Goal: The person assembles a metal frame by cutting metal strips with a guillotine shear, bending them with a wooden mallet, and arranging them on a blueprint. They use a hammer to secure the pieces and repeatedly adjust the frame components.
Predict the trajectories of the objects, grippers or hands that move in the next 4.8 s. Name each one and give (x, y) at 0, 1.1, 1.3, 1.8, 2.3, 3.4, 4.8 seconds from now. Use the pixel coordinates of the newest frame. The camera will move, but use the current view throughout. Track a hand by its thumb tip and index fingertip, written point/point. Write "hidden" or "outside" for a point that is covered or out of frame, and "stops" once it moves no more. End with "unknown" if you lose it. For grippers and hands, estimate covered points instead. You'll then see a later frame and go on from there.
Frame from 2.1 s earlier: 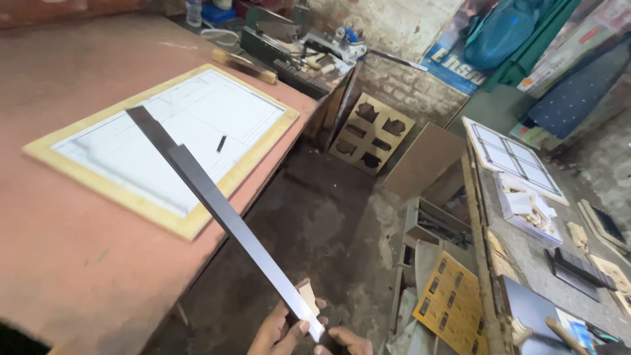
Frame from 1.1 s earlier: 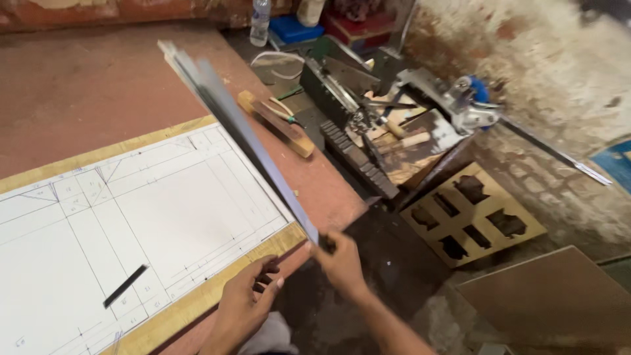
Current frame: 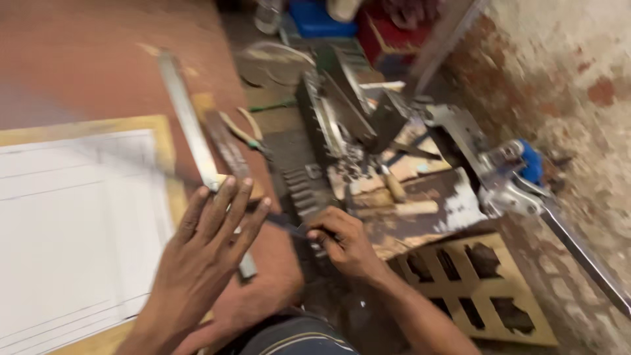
long steel strip with central notch: (182, 177) (281, 257) (282, 265) (284, 263) (293, 261) outside outside
wooden-handled hammer: (392, 210) (376, 238) (367, 238) (365, 231) (361, 231) (359, 211) (314, 221)
left hand: (228, 252)/(257, 206) (307, 251)/(306, 234) (303, 257)/(308, 231) (302, 257)/(307, 232) (303, 262)/(308, 234) outside outside
right hand: (312, 233)/(310, 227) (368, 261)/(379, 241) (365, 252)/(370, 236) (371, 248)/(373, 232) (376, 246)/(375, 219) (357, 217)/(356, 204) outside

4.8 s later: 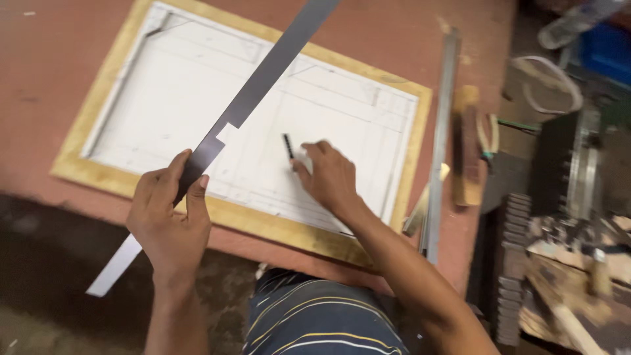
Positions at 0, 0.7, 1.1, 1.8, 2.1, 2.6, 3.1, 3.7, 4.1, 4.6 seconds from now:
long steel strip with central notch: (217, 143) (195, 200) (223, 195) (217, 191) (227, 190) stops
long wooden mallet block: (466, 146) (466, 146) (466, 146) (525, 145) (522, 240) (449, 255) (442, 251) (431, 241) (450, 251) (429, 247)
small black blade piece: (288, 147) (449, 230) (442, 246) stops
left hand: (201, 185)/(183, 161) (189, 214)/(186, 197) (227, 197)/(239, 190) (234, 195)/(253, 191) (235, 193)/(255, 189) (239, 189)/(256, 186) (236, 196)/(255, 192) stops
right hand: (298, 163)/(305, 152) (452, 236)/(458, 229) (484, 207)/(507, 196) (510, 164)/(498, 159) (529, 233)/(526, 223) (415, 254)/(425, 241) (420, 256)/(423, 242) (410, 244)/(410, 235) (424, 248)/(425, 236) (406, 250)/(409, 238)

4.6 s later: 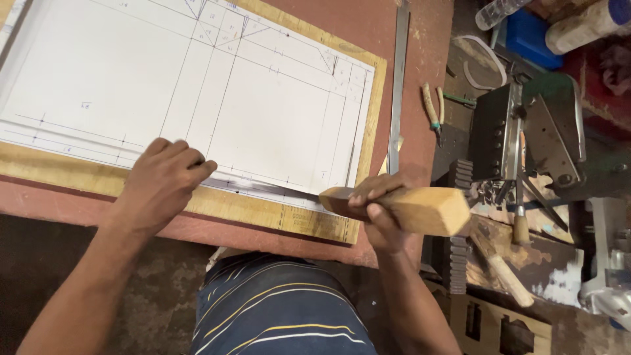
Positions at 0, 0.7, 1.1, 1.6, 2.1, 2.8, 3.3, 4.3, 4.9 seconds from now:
long steel strip with central notch: (168, 165) (152, 157) (157, 154) (164, 152) (179, 146) (172, 146) (172, 146) (172, 146) (162, 144)
long wooden mallet block: (396, 206) (316, 197) (283, 180) (238, 162) (248, 148) (230, 151) (249, 162) (146, 131) (150, 121)
left hand: (186, 173)/(209, 163) (184, 169)/(203, 160) (132, 155)/(149, 148) (129, 156)/(145, 146) (185, 185)/(172, 160) (185, 190)/(166, 159) (182, 193)/(161, 163) (90, 175)/(82, 159) (78, 142)/(95, 131)
right hand: (379, 209)/(382, 198) (277, 201)/(285, 193) (239, 189)/(250, 173) (202, 170)/(211, 155) (207, 153)/(209, 140) (201, 157)/(209, 145) (199, 158)/(203, 144) (116, 132)/(110, 117) (150, 120)/(145, 102)

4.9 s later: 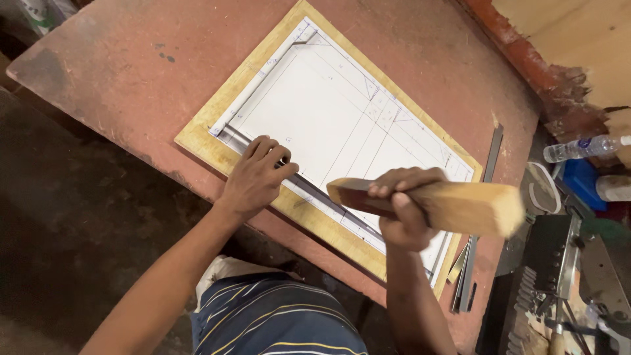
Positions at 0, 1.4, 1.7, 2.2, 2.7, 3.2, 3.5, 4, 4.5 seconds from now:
long steel strip with central notch: (311, 189) (310, 192) (314, 191) (339, 198) stops
long wooden mallet block: (424, 203) (429, 233) (437, 237) (432, 251) outside (458, 304) (424, 234) (316, 89) (303, 72)
wooden board with blueprint: (343, 146) (343, 146) (343, 146) (343, 146) (361, 165) (349, 149) (352, 142) (357, 147) (357, 147)
left hand: (275, 172)/(290, 169) (294, 184)/(304, 183) (291, 185)/(306, 181) (305, 188)/(307, 184) (320, 253)/(330, 212) (330, 240)/(338, 196) (335, 243)/(341, 195) (355, 242)/(357, 201) (358, 237)/(357, 200)
right hand: (402, 196)/(409, 186) (412, 225)/(428, 216) (416, 228)/(429, 223) (415, 235)/(427, 234) (503, 342)/(514, 341) (441, 309)/(448, 298) (433, 258)/(429, 214) (304, 108)/(285, 94) (286, 88)/(280, 83)

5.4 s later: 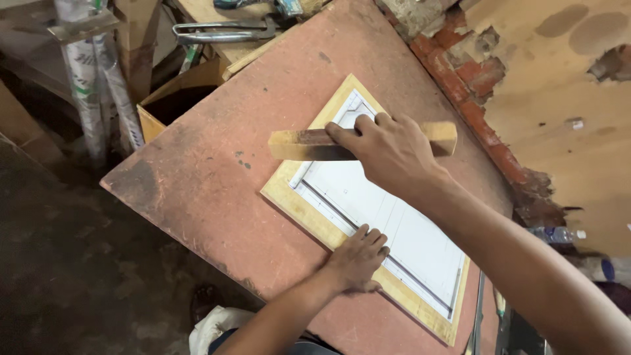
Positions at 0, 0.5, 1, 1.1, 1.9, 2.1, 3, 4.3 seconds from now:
long wooden mallet block: (365, 142) (501, 242) outside (512, 323) (425, 271) (471, 301) (356, 335) (370, 346)
left hand: (378, 290)/(377, 250) (366, 280)/(370, 244) (362, 224)/(359, 191) (361, 224)/(358, 191) (348, 217)/(361, 186) (363, 217)/(354, 188) (362, 239)/(361, 231) (423, 352)/(414, 334)
right hand: (358, 144)/(328, 127) (451, 247)/(470, 233) outside/(580, 348) (498, 308)/(509, 301) (435, 277)/(445, 279) (496, 305)/(508, 304) (413, 341)/(423, 331) outside

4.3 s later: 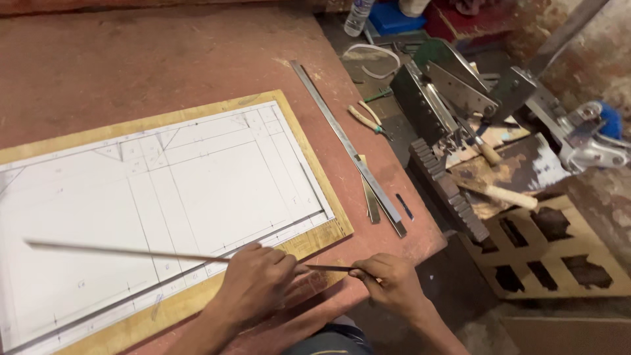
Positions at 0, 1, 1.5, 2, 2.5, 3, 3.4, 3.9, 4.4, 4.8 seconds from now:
long steel strip notched near one end: (212, 258) (462, 200) (455, 208) (457, 204) (436, 204) (370, 225) stops
long notched steel strip: hidden hidden hidden hidden hidden (355, 134) (353, 135) (401, 131) (483, 171) (480, 167)
wooden-handled hammer: (496, 192) (529, 193) (499, 199) (502, 191) (512, 203) (516, 205) (518, 205) (545, 211) (518, 208) (504, 198)
left hand: (304, 277)/(284, 275) (441, 213)/(440, 197) (445, 215)/(448, 190) (449, 216)/(449, 191) (429, 217)/(433, 196) (375, 177)/(356, 182) (370, 157)/(367, 162) (420, 164)/(418, 160) (461, 206)/(454, 194) (459, 206)/(446, 191)
right hand: (353, 272)/(356, 267) (522, 212)/(533, 203) (501, 217)/(496, 193) (506, 213)/(501, 192) (516, 221)/(512, 200) (522, 220)/(514, 202) (522, 221)/(515, 203) (531, 220)/(532, 201) (521, 229)/(523, 207) (509, 220)/(503, 196)

